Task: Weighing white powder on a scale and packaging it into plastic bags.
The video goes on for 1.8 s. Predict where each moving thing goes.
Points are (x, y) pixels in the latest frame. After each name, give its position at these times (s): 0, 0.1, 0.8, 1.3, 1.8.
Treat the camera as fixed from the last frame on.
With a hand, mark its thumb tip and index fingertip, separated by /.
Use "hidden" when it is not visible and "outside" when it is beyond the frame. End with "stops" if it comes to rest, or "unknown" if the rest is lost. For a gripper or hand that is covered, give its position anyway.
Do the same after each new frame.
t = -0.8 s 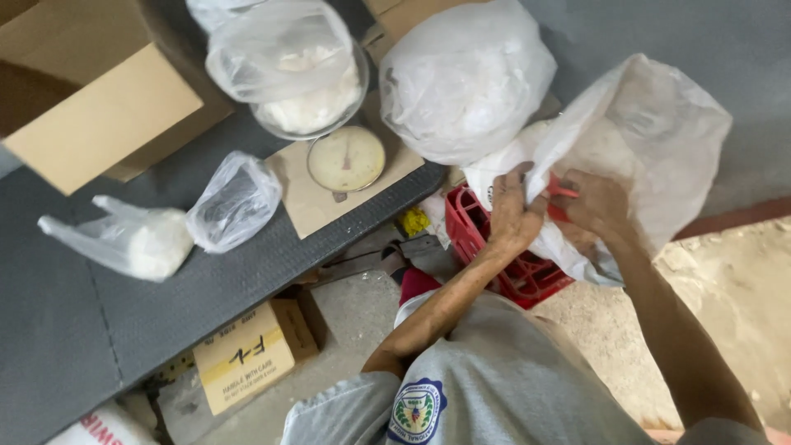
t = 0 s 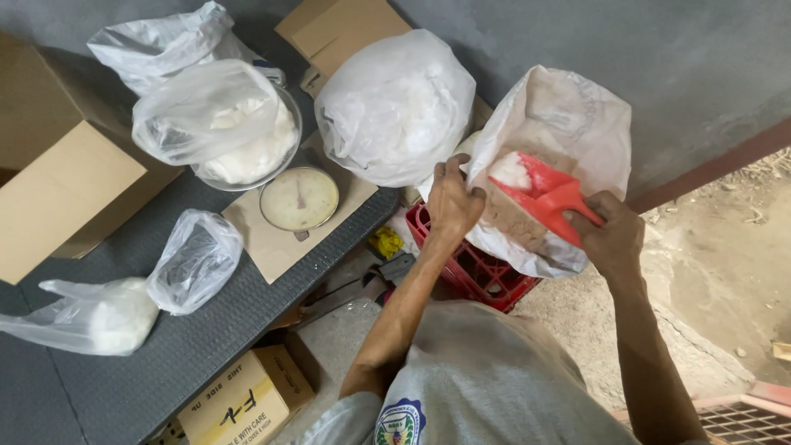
red plastic scoop: (541, 192) (549, 194) (512, 163) (563, 155) (489, 123)
large white sack of powder: (550, 167) (554, 167) (537, 171) (516, 185) (508, 204)
left hand: (475, 191)/(457, 155) (467, 188)/(465, 152) (465, 193)/(455, 148) (463, 190)/(445, 156) (390, 195)/(370, 167)
right hand: (565, 216)/(579, 206) (569, 216)/(583, 209) (532, 184)/(544, 180) (583, 178)/(597, 169) (527, 137)/(541, 126)

